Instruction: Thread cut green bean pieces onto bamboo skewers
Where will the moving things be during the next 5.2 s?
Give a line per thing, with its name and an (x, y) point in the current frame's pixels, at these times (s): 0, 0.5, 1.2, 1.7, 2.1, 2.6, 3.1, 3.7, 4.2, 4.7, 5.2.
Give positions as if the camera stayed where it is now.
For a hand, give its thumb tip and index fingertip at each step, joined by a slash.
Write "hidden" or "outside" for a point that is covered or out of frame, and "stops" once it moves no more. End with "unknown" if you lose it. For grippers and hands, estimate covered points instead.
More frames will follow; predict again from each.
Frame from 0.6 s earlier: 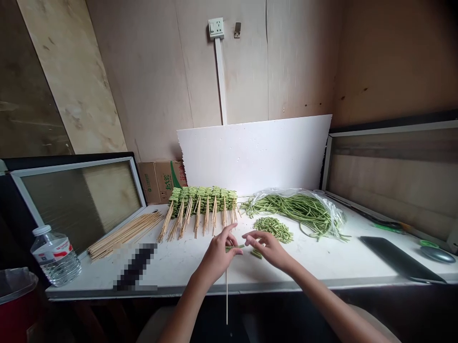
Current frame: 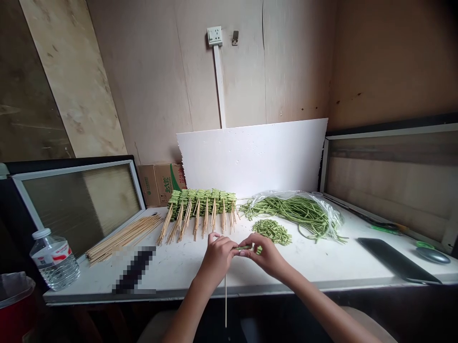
long green bean: (242, 248) (236, 254) (230, 247) (236, 247) (239, 246) (243, 250) (245, 258) (229, 243) (240, 243) (241, 242) (241, 247)
left hand: (237, 248)/(240, 249) (235, 253)/(242, 264) (232, 245)/(239, 241) (238, 251)/(240, 232) (239, 251)/(242, 242) (241, 252)/(246, 254) (241, 256)/(249, 265) (229, 233)/(231, 239) (240, 243)/(240, 241) (239, 245)/(242, 242) (242, 246)/(245, 248)
right hand: (240, 250)/(241, 248) (245, 250)/(246, 256) (258, 239)/(259, 244) (253, 236)/(250, 237) (246, 244)/(245, 246) (245, 249)/(246, 252) (245, 253)/(248, 258) (251, 246)/(252, 248) (244, 245)/(244, 243) (244, 244)/(244, 243) (245, 245)/(240, 249)

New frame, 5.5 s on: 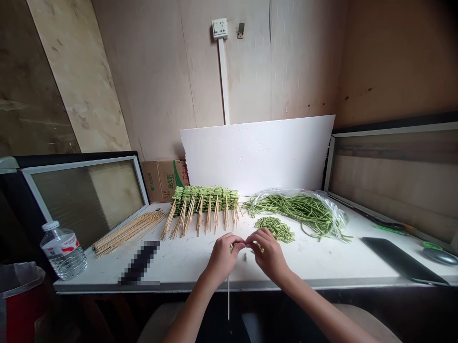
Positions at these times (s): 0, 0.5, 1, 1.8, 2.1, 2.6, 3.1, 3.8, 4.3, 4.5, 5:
left hand: (245, 243)/(247, 245) (243, 245)/(247, 251) (241, 241)/(245, 242) (242, 245)/(247, 245) (241, 247)/(247, 247) (244, 246)/(247, 244) (242, 245)/(247, 249) (237, 240)/(236, 236) (236, 241)/(236, 242) (237, 242)/(237, 243) (237, 243)/(236, 238)
right hand: (251, 241)/(246, 245) (248, 243)/(247, 246) (250, 241)/(246, 243) (250, 241)/(250, 248) (247, 244)/(248, 250) (247, 241)/(249, 246) (249, 238)/(250, 243) (279, 225)/(279, 226) (295, 226)/(294, 229) (295, 229)/(294, 231) (285, 220)/(283, 222)

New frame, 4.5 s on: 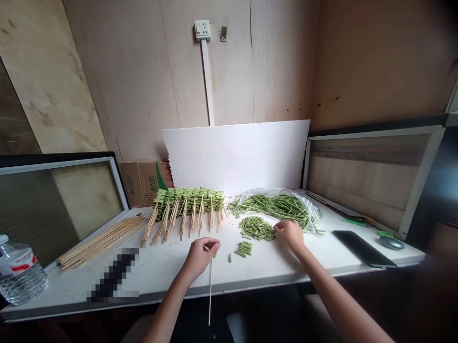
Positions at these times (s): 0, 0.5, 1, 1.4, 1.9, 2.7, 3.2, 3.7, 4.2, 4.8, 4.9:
bamboo skewer with bean pieces: (211, 282) (212, 281) (211, 283) (211, 281) (199, 252) (206, 236) (206, 237) (207, 239) stops
left hand: (220, 243)/(220, 244) (220, 244)/(220, 239) (226, 246)/(227, 236) (215, 270)/(207, 269) (196, 252)/(198, 257) (204, 236)/(209, 238) (205, 237)/(211, 238) (205, 239)/(212, 240) (206, 239)/(212, 240) (210, 240)/(215, 243) (210, 240)/(216, 243)
right hand: (276, 226)/(275, 228) (266, 218)/(264, 221) (227, 251)/(224, 251) (233, 239)/(233, 239) (239, 229)/(238, 229) (246, 223)/(240, 225) (245, 224)/(239, 225) (245, 224)/(241, 226) (245, 223)/(241, 226) (245, 224)/(244, 224) (245, 223)/(244, 224)

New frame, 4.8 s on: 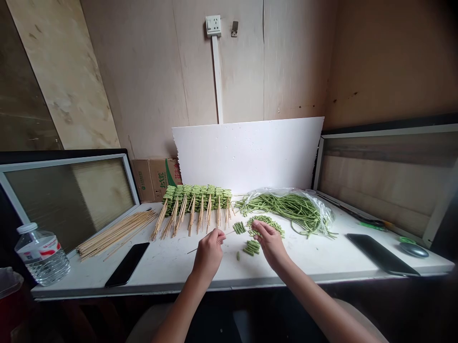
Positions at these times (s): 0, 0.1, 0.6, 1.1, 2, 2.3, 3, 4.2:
cut green bean piece: (252, 225) (252, 225) (247, 227) (234, 219) (241, 223) (244, 226) stops
cut green bean piece: hidden hidden hidden (255, 239) (254, 222) (254, 222) (253, 224) (247, 228)
right hand: (254, 222)/(253, 223) (254, 222)/(253, 222) (249, 228)/(248, 228) (252, 238)/(255, 239) (257, 220)/(253, 226) (258, 220)/(252, 223) (257, 221)/(252, 224) (254, 224)/(250, 224)

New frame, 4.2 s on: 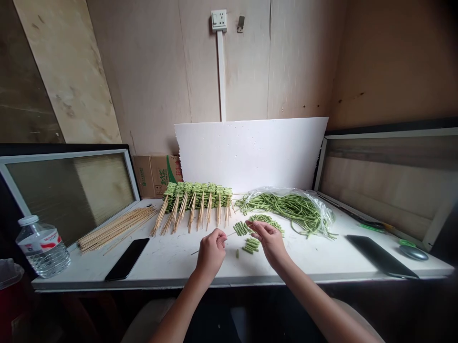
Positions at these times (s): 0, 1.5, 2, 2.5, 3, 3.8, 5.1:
bamboo skewer with bean pieces: (222, 238) (218, 233) (220, 236) (221, 236) (219, 235) hidden (213, 236)
cut green bean piece: (248, 226) (240, 219) (244, 224) (244, 225) (243, 222) hidden hidden
right hand: (254, 222)/(251, 223) (255, 239)/(255, 241) (255, 241)/(253, 238) (254, 236)/(254, 235) (259, 221)/(257, 221) (256, 223)/(251, 224) (254, 229)/(252, 227)

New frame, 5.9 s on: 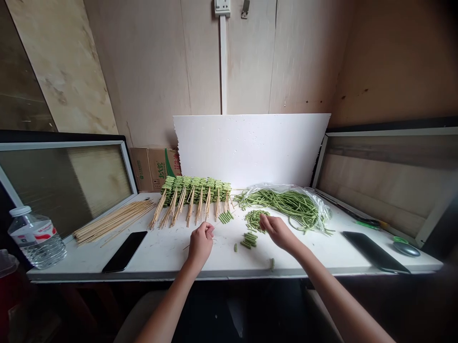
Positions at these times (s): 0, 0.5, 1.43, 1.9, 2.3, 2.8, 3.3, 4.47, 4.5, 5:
bamboo skewer with bean pieces: (210, 229) (213, 229) (228, 227) (230, 229) (229, 228) (229, 229) (229, 229) (232, 231) stops
cut green bean piece: (272, 263) (273, 266) (268, 212) (264, 213) (263, 214) (264, 215) (265, 219) (264, 220) (264, 220) (264, 224)
left hand: (211, 228)/(213, 231) (213, 227)/(215, 231) (227, 226)/(228, 229) (228, 228)/(229, 231) (228, 228)/(229, 231) (226, 228)/(229, 231) (225, 229)/(228, 232) (227, 231)/(231, 234) (227, 231)/(231, 234) (230, 234)/(233, 238)
right hand: (259, 218)/(262, 231) (275, 261)/(273, 263) (273, 211)/(267, 208) (269, 214)/(265, 211) (268, 215)/(265, 211) (267, 216)/(265, 214) (265, 220)/(264, 218) (265, 220)/(263, 218) (265, 220)/(262, 218) (265, 221)/(265, 223)

